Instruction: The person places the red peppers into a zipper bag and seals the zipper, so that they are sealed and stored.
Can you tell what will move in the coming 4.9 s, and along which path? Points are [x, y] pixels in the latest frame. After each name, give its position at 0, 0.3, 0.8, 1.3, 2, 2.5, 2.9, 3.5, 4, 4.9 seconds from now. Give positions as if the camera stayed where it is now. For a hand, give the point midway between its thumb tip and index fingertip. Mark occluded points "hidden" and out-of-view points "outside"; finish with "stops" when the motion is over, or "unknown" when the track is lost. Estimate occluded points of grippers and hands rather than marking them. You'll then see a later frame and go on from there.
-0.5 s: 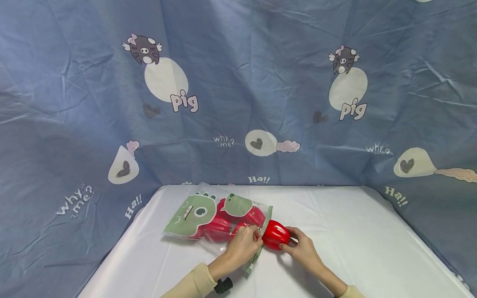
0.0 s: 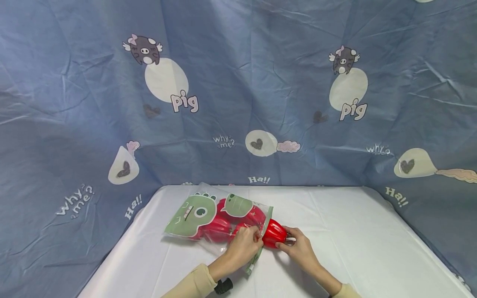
red bell pepper: [273, 234] [271, 233] [268, 232] [263, 229] [258, 225] [254, 224] [254, 223] [253, 223] [250, 226] [250, 226]
left hand: [255, 240] [256, 240] [256, 240] [256, 241] [256, 240] [256, 241] [256, 241] [256, 241] [255, 241] [244, 267]
right hand: [273, 235] [274, 235] [274, 233] [269, 232] [262, 230] [260, 229] [260, 230] [262, 231] [264, 238] [246, 269]

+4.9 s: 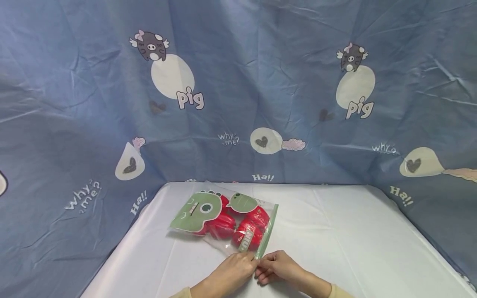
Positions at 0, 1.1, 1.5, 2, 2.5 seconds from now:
left hand: [250, 264] [251, 273] [252, 279] [253, 281] [227, 199]
right hand: [251, 266] [264, 230] [271, 213] [274, 207] [303, 193]

